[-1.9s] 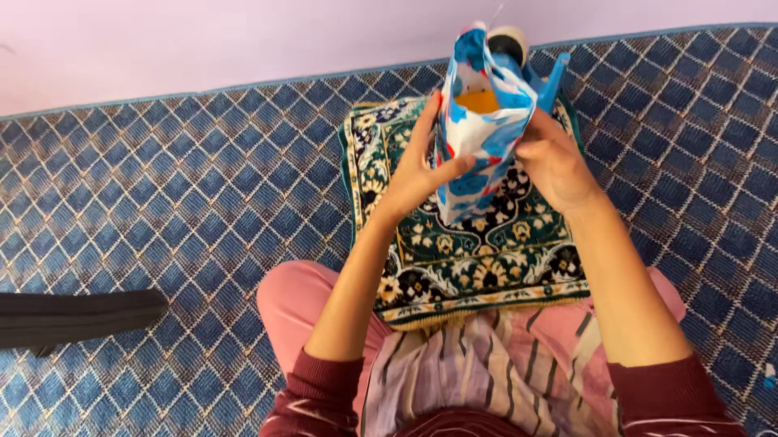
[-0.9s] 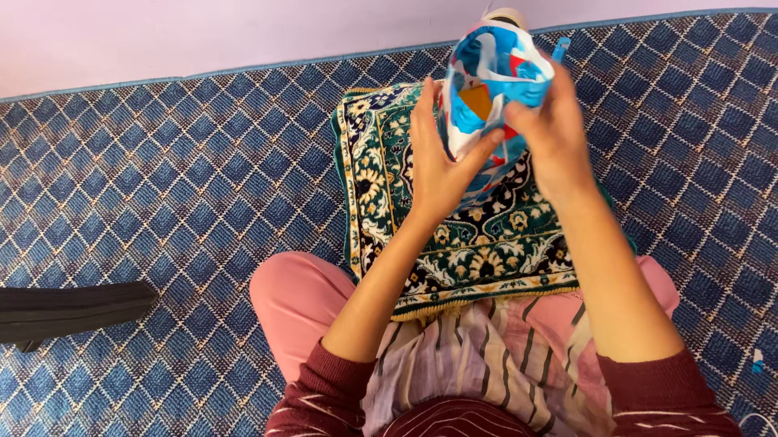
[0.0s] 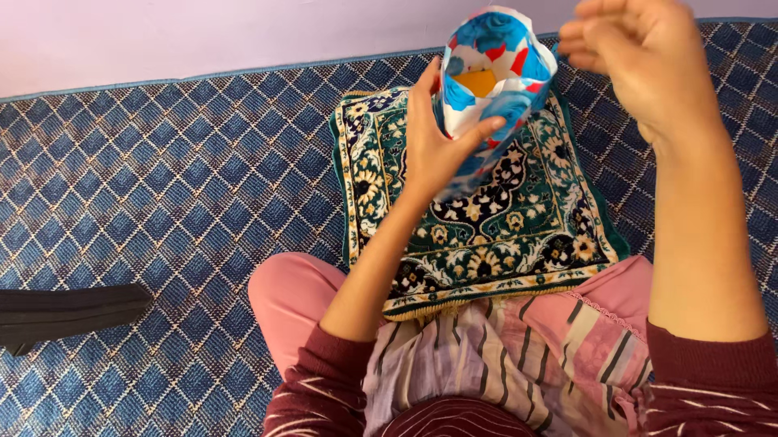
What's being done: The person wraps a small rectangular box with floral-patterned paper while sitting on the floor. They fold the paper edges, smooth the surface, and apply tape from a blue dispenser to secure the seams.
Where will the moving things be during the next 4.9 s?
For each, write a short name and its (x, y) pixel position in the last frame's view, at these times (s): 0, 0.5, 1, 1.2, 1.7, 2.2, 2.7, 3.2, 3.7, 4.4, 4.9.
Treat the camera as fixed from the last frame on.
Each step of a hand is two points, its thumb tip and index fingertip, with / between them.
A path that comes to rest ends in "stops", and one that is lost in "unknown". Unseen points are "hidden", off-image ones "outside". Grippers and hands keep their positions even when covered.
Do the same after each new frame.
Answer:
box wrapped in blue and red floral paper: (489, 112) (494, 110) (492, 114) (492, 122) (497, 118) (503, 112) (499, 113) (501, 105) (500, 98) (491, 107) (493, 111)
left hand: (497, 126)/(433, 64) (526, 146)/(506, 58) (503, 98)/(501, 81) (482, 110)/(485, 89) (483, 113)/(457, 90) (473, 117)/(481, 109) (469, 104)/(465, 109) (469, 107)/(460, 102) (483, 116)/(471, 110) (492, 113)/(479, 114) (485, 109)/(438, 84)
right hand: (586, 34)/(578, 20) (559, 104)/(542, 57) (553, 99)/(548, 77) (538, 115)/(541, 90) (537, 137)/(545, 115) (544, 128)/(550, 107) (561, 82)/(587, 45) (484, 141)/(546, 78) (508, 120)/(541, 70) (497, 118)/(548, 53) (500, 123)/(550, 62)

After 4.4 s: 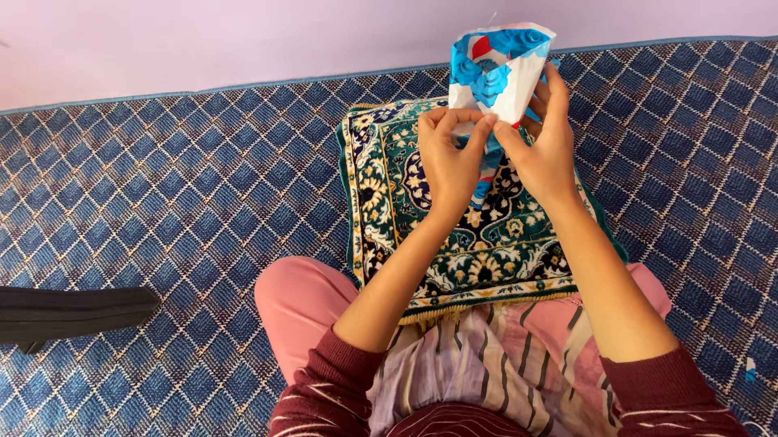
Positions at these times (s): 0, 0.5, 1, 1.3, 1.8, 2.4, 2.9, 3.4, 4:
box wrapped in blue and red floral paper: (492, 115) (494, 119) (509, 119) (510, 118) (509, 121) (505, 131) (503, 126) (492, 113) (504, 108)
left hand: (493, 120)/(481, 122) (487, 116)/(442, 93) (501, 124)/(470, 105) (497, 114)/(468, 96) (495, 119)/(471, 104) (500, 112)/(487, 87) (498, 120)/(487, 87) (486, 95)/(455, 79) (498, 89)/(468, 83)
right hand: (498, 126)/(546, 65) (501, 130)/(548, 73) (512, 120)/(563, 77) (512, 122)/(562, 79) (506, 117)/(558, 80) (512, 109)/(558, 85) (518, 108)/(561, 70) (510, 142)/(520, 127) (520, 127)/(534, 124)

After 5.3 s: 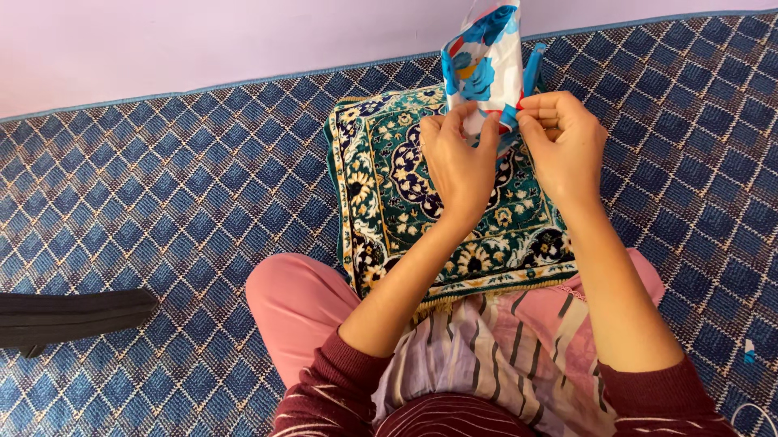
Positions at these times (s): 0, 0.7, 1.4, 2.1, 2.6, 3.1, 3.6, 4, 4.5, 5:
left hand: (497, 118)/(475, 111) (489, 130)/(493, 113) (518, 86)/(512, 84) (525, 91)/(504, 72) (524, 112)/(504, 104) (521, 104)/(506, 106) (509, 101)/(503, 98) (505, 102)/(502, 105) (493, 86)/(491, 89) (495, 76)/(494, 80)
right hand: (522, 115)/(525, 104) (518, 114)/(524, 111) (546, 94)/(550, 83) (535, 91)/(529, 72) (533, 88)/(534, 72) (529, 85)/(534, 72) (533, 66)/(538, 25) (517, 94)/(513, 65) (509, 114)/(507, 70) (449, 127)/(521, 71)

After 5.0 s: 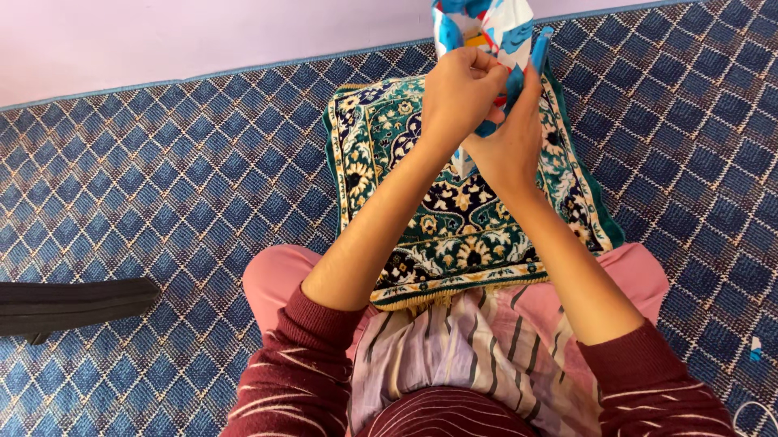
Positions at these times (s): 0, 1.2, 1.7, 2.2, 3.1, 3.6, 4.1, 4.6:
box wrapped in blue and red floral paper: (481, 83) (484, 89) (466, 88) (465, 111) (469, 116) (469, 116) (469, 121) (468, 126)
left hand: (501, 70)/(500, 75) (501, 72)/(482, 73) (493, 40)/(468, 36) unknown
right hand: (451, 125)/(529, 65) (479, 137)/(526, 62) (471, 127)/(509, 44) (502, 135)/(501, 54) (496, 69)/(498, 63) (517, 129)/(513, 37) (489, 145)/(489, 41) (488, 149)/(486, 70)

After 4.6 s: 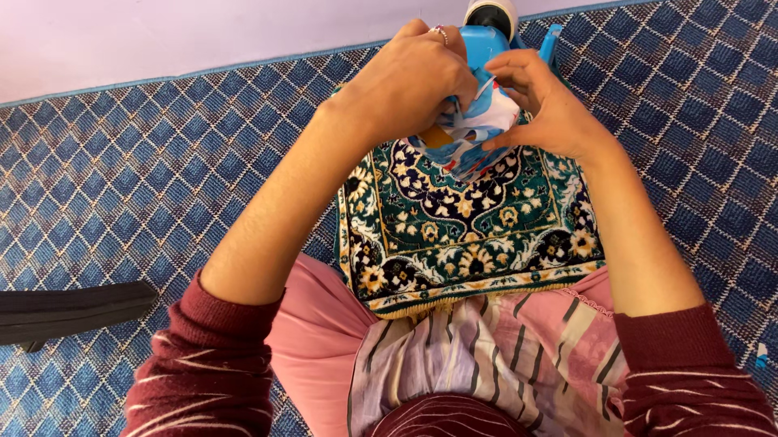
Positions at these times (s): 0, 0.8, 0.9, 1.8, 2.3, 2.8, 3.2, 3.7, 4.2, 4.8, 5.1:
box wrapped in blue and red floral paper: (469, 126) (473, 71) (474, 72) (461, 87) (465, 84) stops
left hand: (443, 110)/(464, 105) (423, 37)/(394, 27) (467, 77)/(405, 59) (461, 87)/(416, 58) (464, 91)/(420, 56) (475, 97)/(429, 57) (477, 90)/(429, 61) (467, 81)/(429, 64) (467, 77)/(433, 63) (475, 74)/(431, 61) (476, 74)/(430, 61)
right hand: (490, 149)/(488, 67) (466, 91)/(524, 43) (457, 89)/(522, 48) (507, 71)/(516, 65) (481, 72)/(509, 47) (474, 77)/(491, 72) (474, 79)/(496, 78) (481, 89)/(484, 82) (504, 42)/(525, 12) (487, 86)/(486, 41) (489, 84)/(490, 52)

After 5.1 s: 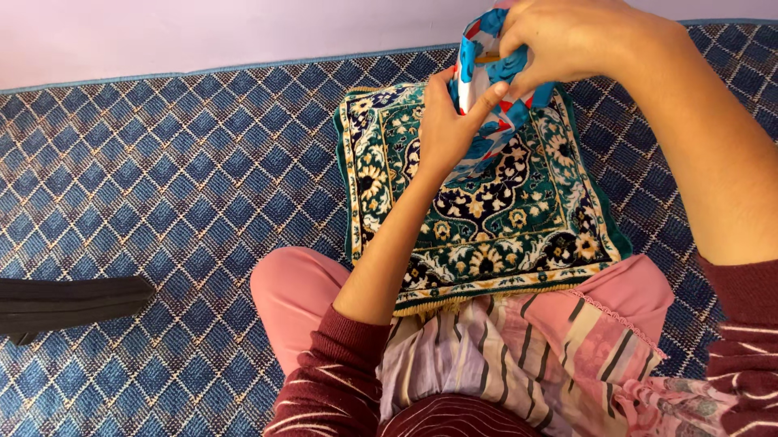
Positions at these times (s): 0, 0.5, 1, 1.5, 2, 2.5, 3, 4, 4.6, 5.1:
box wrapped in blue and red floral paper: (492, 101) (493, 108) (492, 109) (494, 110) (493, 107) (498, 108) (496, 106) (486, 107) (476, 108) (470, 103)
left hand: (502, 89)/(455, 74) (506, 99)/(454, 76) (510, 106)/(454, 77) (511, 109)/(457, 77) (507, 111)/(455, 79) (503, 111)/(456, 81) (501, 110)/(457, 79) (486, 105)/(452, 82) (480, 101)/(446, 83) (474, 98)/(445, 84)
right hand: (514, 100)/(516, 69) (513, 107)/(517, 70) (518, 99)/(517, 71) (514, 96)/(513, 60) (509, 96)/(502, 67) (505, 44)/(522, 33) (516, 86)/(534, 53) (481, 88)/(509, 60) (596, 67)/(582, 72) (534, 83)/(539, 78)

